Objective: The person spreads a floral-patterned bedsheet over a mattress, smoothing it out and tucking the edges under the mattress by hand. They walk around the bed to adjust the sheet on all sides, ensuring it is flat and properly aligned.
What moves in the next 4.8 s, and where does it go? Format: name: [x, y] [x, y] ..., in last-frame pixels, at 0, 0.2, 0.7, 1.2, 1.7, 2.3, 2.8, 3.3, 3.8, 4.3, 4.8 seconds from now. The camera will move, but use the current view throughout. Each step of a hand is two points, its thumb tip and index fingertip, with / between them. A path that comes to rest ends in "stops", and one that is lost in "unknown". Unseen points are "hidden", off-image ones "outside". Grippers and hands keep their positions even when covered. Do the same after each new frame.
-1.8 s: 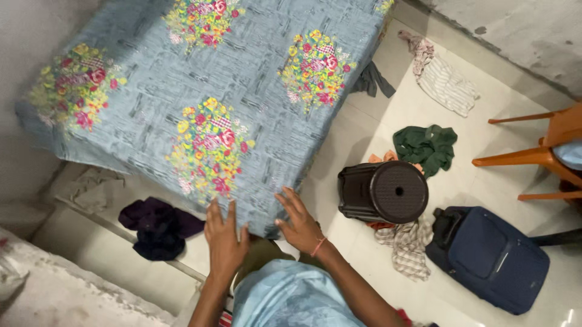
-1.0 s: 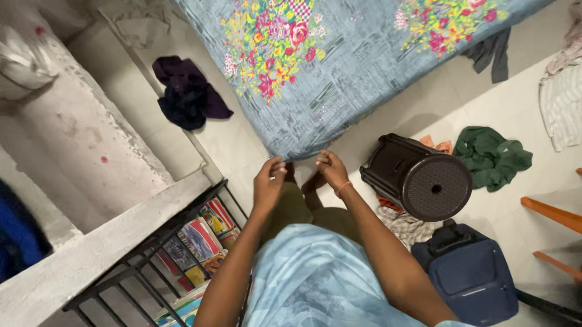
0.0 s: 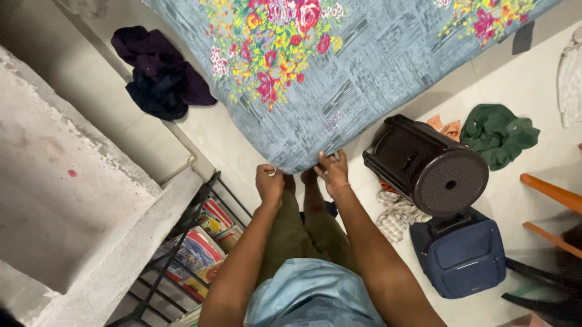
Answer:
blue floral bedsheet: [323, 64] [324, 63] [334, 63] [336, 59] [332, 62] [330, 63] [318, 49] outside stops
left hand: [281, 167]/[273, 169] [291, 167]/[282, 169] [300, 153]/[284, 159] [308, 149]/[301, 137] [291, 165]/[287, 158] [287, 166]/[290, 170] [300, 178]/[299, 176] [426, 164]/[424, 156] [524, 106]/[521, 99] outside outside
right hand: [320, 155]/[334, 148] [321, 147]/[328, 142] [328, 147]/[327, 142] [334, 147]/[324, 131] [318, 151]/[316, 144] [312, 155]/[316, 155] [344, 166]/[350, 161] [447, 162]/[461, 149] [538, 105]/[558, 91] outside outside

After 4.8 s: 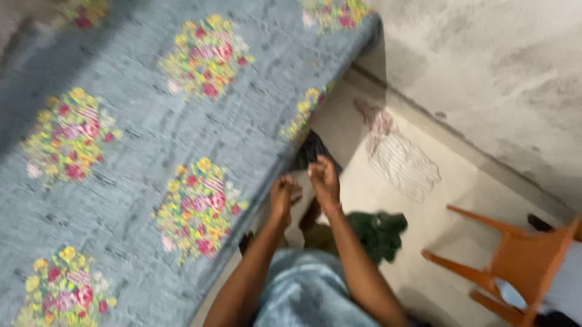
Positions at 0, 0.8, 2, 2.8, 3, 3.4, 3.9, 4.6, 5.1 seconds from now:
blue floral bedsheet: [150, 145] [150, 145] [254, 82] [262, 87] [265, 81] [274, 65] [277, 83] [272, 80] [272, 78]
left hand: [290, 180]/[290, 178] [349, 93]/[346, 91] [357, 57]/[356, 62] [341, 70]/[342, 75] [332, 66]/[338, 75] [334, 45]/[332, 57] [344, 53]/[337, 66] [351, 48]/[343, 55] [324, 65]/[318, 68]
right hand: [308, 170]/[316, 156] [363, 91]/[367, 78] [367, 22]/[367, 24] [361, 5]/[352, 6] outside outside [373, 9]/[372, 9] [355, 28]/[347, 41] [359, 20]/[343, 20]

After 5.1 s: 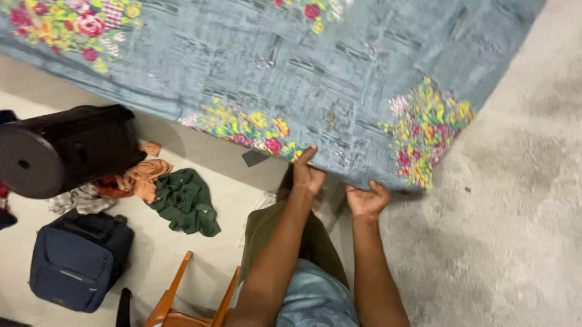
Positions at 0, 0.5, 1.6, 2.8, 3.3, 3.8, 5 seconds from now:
blue floral bedsheet: [282, 77] [292, 78] [286, 74] [287, 74] [275, 74] [320, 74] [253, 43]
left hand: [312, 148]/[312, 138] [312, 153]/[314, 147] [313, 150]/[321, 142] [333, 164]/[325, 158] [332, 176]/[323, 166] [271, 168]/[267, 163] [168, 91]/[171, 90]
right hand: [370, 185]/[375, 162] [363, 182]/[365, 168] [361, 165]/[371, 149] [398, 201]/[415, 200] [412, 186]/[411, 179] [321, 189]/[319, 186] [263, 116]/[264, 118]

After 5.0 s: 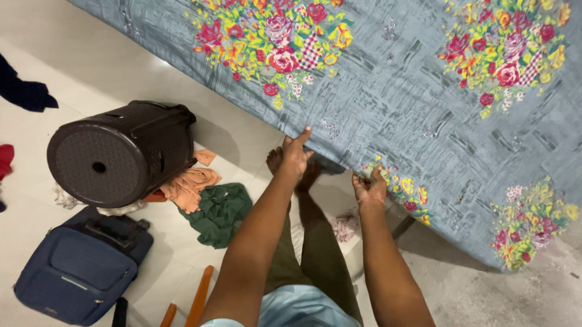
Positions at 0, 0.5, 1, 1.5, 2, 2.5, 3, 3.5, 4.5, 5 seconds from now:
blue floral bedsheet: [382, 95] [384, 78] [382, 74] [380, 76] [385, 76] [381, 82] [380, 56] outside outside outside
left hand: [309, 130]/[301, 125] [309, 135]/[302, 132] [308, 131]/[300, 127] [303, 133]/[296, 132] [307, 120]/[300, 117] [311, 124]/[306, 120] [284, 119]/[262, 122] [182, 55]/[173, 63] [181, 56]/[182, 57] outside
right hand: [379, 167]/[373, 166] [386, 173]/[382, 165] [407, 178]/[405, 159] [390, 176]/[388, 165] [397, 181]/[395, 175] [394, 186]/[391, 179] [331, 158]/[324, 158] [260, 98]/[256, 101] [251, 96]/[254, 93] [96, 12]/[97, 11]

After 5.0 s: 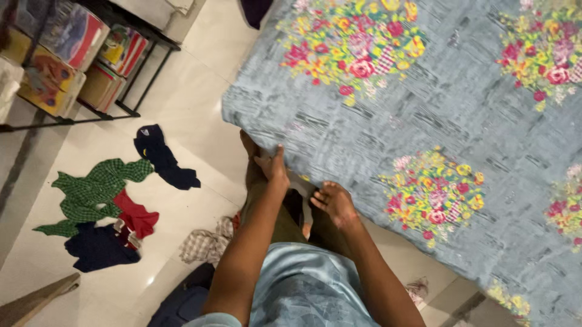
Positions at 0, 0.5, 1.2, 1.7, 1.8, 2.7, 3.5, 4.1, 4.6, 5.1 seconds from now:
blue floral bedsheet: [418, 127] [391, 105] [408, 116] [474, 113] stops
left hand: [282, 146]/[259, 155] [244, 122]/[242, 120] [227, 115]/[224, 109] [226, 105]/[227, 96] [248, 104]/[250, 96] [412, 210]/[428, 217] outside outside outside outside
right hand: [328, 188]/[328, 187] [293, 143]/[291, 146] [269, 151]/[263, 156] [304, 159]/[303, 159] [322, 160]/[322, 158] [415, 250]/[452, 249] outside outside outside outside

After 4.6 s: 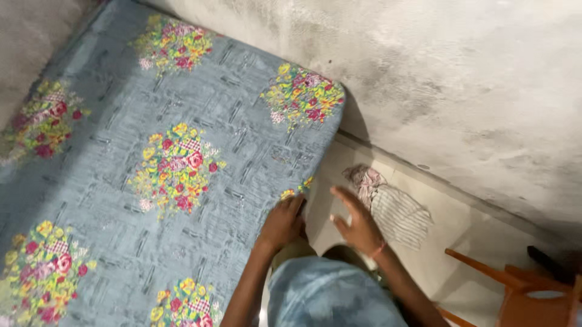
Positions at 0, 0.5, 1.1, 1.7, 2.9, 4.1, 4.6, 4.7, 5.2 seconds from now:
blue floral bedsheet: [155, 173] [155, 173] [227, 193] [243, 187] [227, 209] [154, 317] outside outside outside
left hand: [301, 218]/[299, 194] [312, 161]/[296, 136] [293, 174]/[278, 167] [281, 199]/[262, 196] [238, 287]/[219, 301] outside outside outside outside
right hand: [333, 214]/[334, 186] [322, 138]/[319, 113] [323, 116]/[313, 100] [294, 165]/[280, 153] [265, 261]/[248, 262] outside outside outside outside

